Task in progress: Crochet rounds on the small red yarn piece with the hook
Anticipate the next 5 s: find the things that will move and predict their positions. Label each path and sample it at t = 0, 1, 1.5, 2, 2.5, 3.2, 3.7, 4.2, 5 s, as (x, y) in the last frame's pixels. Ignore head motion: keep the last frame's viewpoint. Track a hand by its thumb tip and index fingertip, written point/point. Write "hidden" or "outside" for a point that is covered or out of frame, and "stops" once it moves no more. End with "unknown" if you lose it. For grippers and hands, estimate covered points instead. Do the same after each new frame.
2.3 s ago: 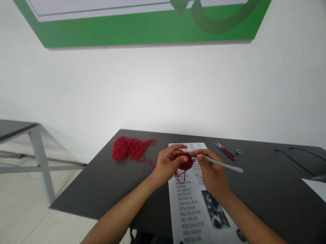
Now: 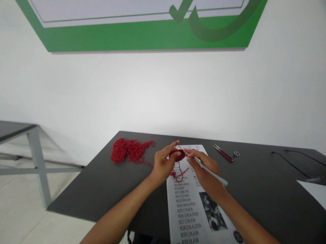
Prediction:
small red crochet piece: (178, 155) (184, 164) (185, 163) (178, 167) (177, 167) (179, 169) (184, 165) (183, 165) (183, 162)
gray-handled crochet hook: (207, 169) (211, 165) (201, 178) (209, 172) (209, 168) (202, 164) (210, 163) (216, 158) (198, 181)
left hand: (179, 152)/(179, 142) (184, 157)/(183, 147) (185, 157)/(186, 148) (180, 157)/(183, 148) (178, 158)/(182, 149) (180, 163)/(184, 151) (189, 165)/(186, 150) (189, 163)/(185, 149) (190, 162)/(187, 147)
right hand: (189, 158)/(186, 156) (196, 156)/(189, 157) (186, 164)/(185, 158) (189, 166)/(190, 165) (194, 164)/(191, 161) (200, 156)/(196, 160) (191, 159)/(192, 157) (199, 154)/(196, 156) (189, 166)/(183, 160)

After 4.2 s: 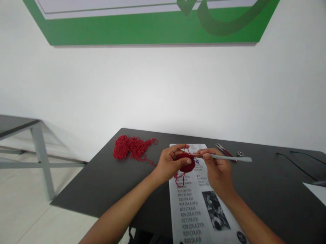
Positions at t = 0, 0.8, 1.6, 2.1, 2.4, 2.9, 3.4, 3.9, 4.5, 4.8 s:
small red crochet piece: (187, 163) (186, 161) (182, 158) (183, 158) (186, 160) (186, 167) (182, 167) (178, 164) (176, 164) (184, 168)
gray-handled crochet hook: (222, 157) (202, 180) (211, 176) (212, 159) (215, 167) (216, 171) (216, 169) (214, 168) (212, 167) (207, 160)
left hand: (193, 161)/(189, 148) (194, 160)/(191, 146) (186, 153)/(181, 136) (186, 153)/(182, 138) (189, 157)/(185, 141) (188, 158)/(188, 142) (183, 157)/(186, 140) (178, 153)/(186, 144) (178, 156)/(185, 146) (185, 159)/(189, 147)
right hand: (204, 152)/(200, 154) (192, 165)/(186, 158) (191, 164)/(188, 163) (204, 154)/(198, 158) (195, 157)/(190, 158) (196, 162)/(191, 163) (199, 163)/(195, 166) (201, 162)/(196, 166) (201, 160)/(197, 165) (202, 153)/(198, 159)

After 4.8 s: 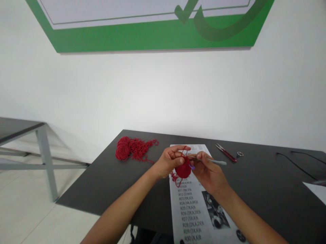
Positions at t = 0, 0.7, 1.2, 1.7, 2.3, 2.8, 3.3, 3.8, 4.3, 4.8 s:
small red crochet piece: (183, 168) (186, 164) (185, 164) (187, 164) (185, 158) (179, 153) (187, 160) (186, 167) (182, 166) (177, 164)
gray-handled crochet hook: (205, 159) (214, 157) (217, 160) (197, 176) (215, 164) (211, 171) (213, 163) (215, 169) (215, 171) (211, 167)
left hand: (184, 159)/(188, 148) (191, 161)/(188, 144) (190, 161)/(188, 145) (191, 160)/(190, 146) (185, 154)/(183, 140) (181, 152)/(183, 142) (189, 158)/(188, 148) (188, 159)/(189, 147) (183, 157)/(187, 145) (175, 155)/(185, 148)
right hand: (201, 153)/(197, 159) (196, 153)/(194, 154) (196, 156)/(193, 158) (189, 164)/(184, 162) (196, 157)/(191, 155) (194, 159)/(189, 156) (195, 155)/(191, 157) (196, 162)/(192, 163) (199, 165)/(191, 162) (202, 163)/(195, 165)

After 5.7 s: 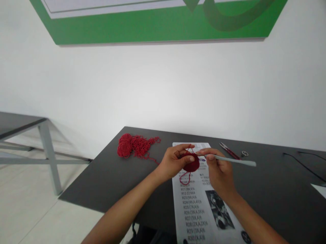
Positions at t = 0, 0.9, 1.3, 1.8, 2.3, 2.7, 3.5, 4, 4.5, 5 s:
small red crochet piece: (192, 163) (188, 159) (189, 156) (184, 152) (189, 158) (191, 158) (185, 159) (184, 161) (189, 159) (191, 160)
gray-handled crochet hook: (226, 159) (210, 177) (211, 176) (213, 168) (218, 157) (211, 177) (218, 171) (216, 164) (219, 164) (227, 159)
left hand: (197, 160)/(195, 148) (197, 159)/(196, 147) (195, 155)/(191, 143) (187, 150)/(188, 142) (192, 154)/(192, 149) (193, 155)/(191, 143) (185, 151)/(188, 145) (184, 151)/(190, 149) (194, 155)/(193, 147) (196, 157)/(193, 149)
right hand: (208, 153)/(201, 154) (194, 163)/(188, 159) (197, 161)/(191, 156) (194, 156)/(193, 155) (207, 151)/(201, 154) (195, 159)/(191, 154) (200, 163)/(195, 163) (210, 155)/(205, 162) (199, 155)/(197, 154) (205, 153)/(201, 155)

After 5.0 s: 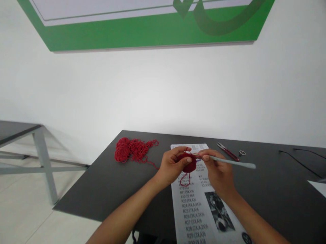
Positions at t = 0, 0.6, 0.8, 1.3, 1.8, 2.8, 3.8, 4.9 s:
gray-handled crochet hook: (224, 161) (225, 165) (216, 174) (204, 177) (216, 166) (216, 162) (218, 174) (217, 163)
left hand: (193, 159)/(191, 151) (193, 160)/(191, 151) (192, 161)/(192, 152) (194, 157)/(193, 149) (189, 155)/(188, 145) (193, 160)/(190, 147) (185, 155)/(187, 144) (192, 160)/(190, 149)
right hand: (202, 155)/(199, 157) (200, 159)/(197, 160) (194, 163)/(190, 162) (195, 164)/(188, 159) (196, 158)/(192, 157) (200, 156)/(195, 157) (198, 165)/(197, 166) (202, 156)/(198, 157)

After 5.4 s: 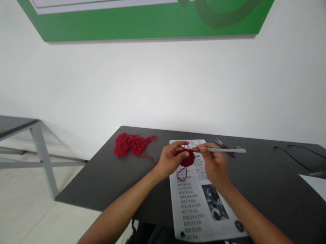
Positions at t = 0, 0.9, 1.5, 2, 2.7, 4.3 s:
small red crochet piece: (187, 158) (189, 159) (182, 150) (182, 150) (186, 156) (188, 158)
gray-handled crochet hook: (218, 150) (204, 174) (212, 159) (213, 158) (203, 176) (213, 158)
left hand: (192, 154)/(189, 144) (193, 153)/(192, 145) (183, 147)/(183, 138) (182, 146)/(182, 140) (189, 150)/(188, 143) (193, 156)/(190, 147)
right hand: (201, 146)/(198, 148) (192, 160)/(188, 153) (193, 149)/(192, 150) (198, 148)/(195, 151) (190, 158)/(185, 152) (197, 151)/(191, 152)

